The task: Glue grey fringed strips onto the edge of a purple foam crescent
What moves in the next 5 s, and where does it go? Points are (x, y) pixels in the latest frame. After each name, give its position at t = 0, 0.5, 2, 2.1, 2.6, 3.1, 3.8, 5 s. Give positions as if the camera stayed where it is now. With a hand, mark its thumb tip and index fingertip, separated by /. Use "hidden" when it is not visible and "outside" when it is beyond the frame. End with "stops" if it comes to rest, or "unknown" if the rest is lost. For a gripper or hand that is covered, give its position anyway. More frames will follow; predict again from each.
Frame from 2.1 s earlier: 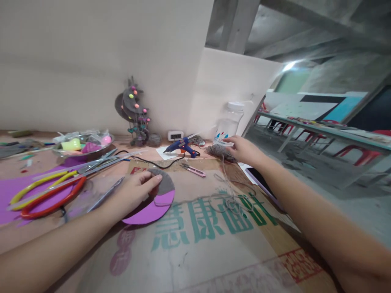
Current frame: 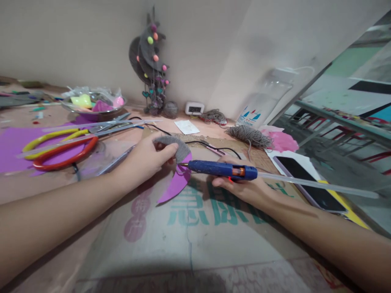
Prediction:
blue hot glue gun: (224, 169) (223, 171) (224, 169) (225, 169) (227, 166) (230, 163) hidden (213, 107)
right hand: (208, 182)/(218, 178) (208, 182)/(219, 178) (209, 180)/(218, 178) (209, 179)/(218, 177) (212, 173)/(217, 171) (214, 169)/(213, 163) unknown

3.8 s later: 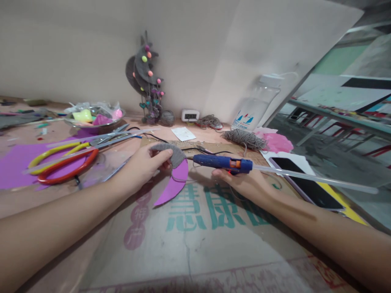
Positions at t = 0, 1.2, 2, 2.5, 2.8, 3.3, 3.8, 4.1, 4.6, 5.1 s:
purple foam crescent partly wrapped in grey yarn: (178, 176) (180, 174) (180, 173) (181, 178) (182, 182) (184, 178) (188, 181) (188, 180) (188, 169) (187, 170)
blue hot glue gun: hidden (205, 115) (199, 126) stops
left hand: (173, 150)/(172, 160) (177, 151)/(172, 162) (176, 151)/(172, 161) (176, 156)/(174, 161) (178, 160)/(177, 163) (179, 157)/(176, 150) (181, 162)/(182, 166) (180, 160)/(181, 153) (187, 173)/(191, 155) (183, 175)/(192, 158)

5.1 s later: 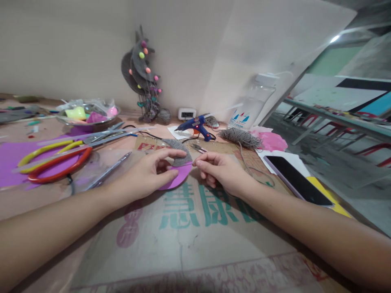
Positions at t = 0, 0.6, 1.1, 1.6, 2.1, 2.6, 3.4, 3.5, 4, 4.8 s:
purple foam crescent partly wrapped in grey yarn: (181, 168) (182, 167) (178, 166) (180, 165) (181, 166) (183, 168) (184, 170) (184, 170) (182, 178) (180, 178)
left hand: (178, 173)/(187, 156) (177, 172)/(186, 157) (174, 170)/(184, 155) (174, 171)/(184, 154) (176, 172)/(186, 156) (175, 174)/(188, 159) (177, 176)/(188, 161) (177, 176)/(188, 162) (181, 169)/(184, 166) (180, 165)/(169, 176)
right hand: (195, 162)/(195, 166) (198, 156)/(197, 158) (207, 156)/(203, 157) (201, 155)/(203, 163) (192, 164)/(191, 149) (194, 160)/(197, 166) (196, 156)/(193, 160) (194, 159)/(192, 164) (191, 165)/(192, 172) (200, 156)/(194, 149)

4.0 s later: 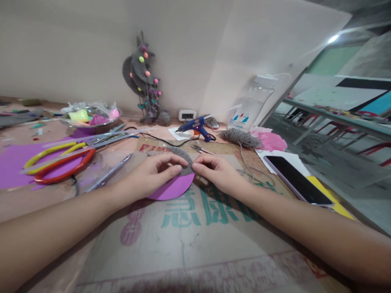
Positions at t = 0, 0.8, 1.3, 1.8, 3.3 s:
left hand: (182, 169)/(185, 166) (181, 165)/(171, 177) (181, 164)/(170, 176) (180, 166)/(169, 177) (184, 171)/(175, 181)
right hand: (192, 165)/(193, 172) (200, 156)/(195, 150) (191, 170)/(189, 163) (194, 169)/(196, 171) (194, 165)/(195, 172)

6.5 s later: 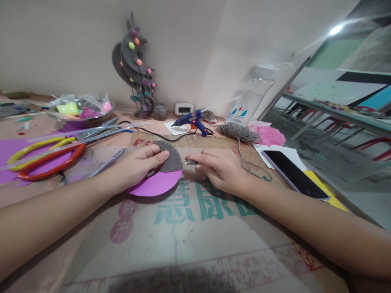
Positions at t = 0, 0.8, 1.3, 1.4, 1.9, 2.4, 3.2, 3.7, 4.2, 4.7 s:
purple foam crescent partly wrapped in grey yarn: (169, 173) (171, 176) (180, 178) (181, 179) (181, 181) (181, 180) (182, 183) (186, 179) (185, 181) (183, 183)
pink thread snips: (192, 162) (193, 159) (200, 165) (201, 164) (202, 164) (203, 165) (195, 156) (204, 166) (202, 167) (201, 164)
left hand: (173, 153)/(166, 163) (175, 155)/(165, 168) (177, 163)/(173, 170) (178, 164)/(173, 172) (175, 160)/(174, 176) (176, 162)/(174, 174) (175, 161)/(172, 172) (176, 167)/(175, 173) (177, 173)/(176, 175) (178, 165)/(174, 180)
right hand: (198, 163)/(186, 158) (197, 164)/(188, 153) (188, 168)/(188, 167) (187, 166)/(187, 170) (187, 166)/(190, 171) (187, 166)/(189, 170) (199, 159)/(194, 152) (189, 169)/(191, 174) (187, 168)/(189, 175) (186, 166)/(191, 174)

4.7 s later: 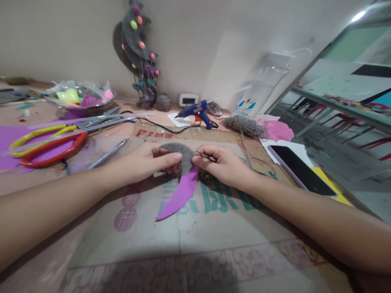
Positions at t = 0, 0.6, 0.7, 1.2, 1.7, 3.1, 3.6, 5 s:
pink thread snips: (206, 156) (202, 146) (201, 153) (194, 162) (190, 163) stops
left hand: (183, 156)/(178, 172) (180, 156)/(174, 167) (180, 156)/(174, 168) (180, 155)/(173, 170) (179, 154)/(172, 167) (178, 155)/(171, 170) stops
right hand: (191, 158)/(196, 166) (202, 152)/(196, 145) (204, 157)/(195, 149) (200, 163)/(193, 159) (197, 162)/(193, 159) (198, 165)/(195, 163) (198, 164)/(194, 159) (197, 165)/(193, 163)

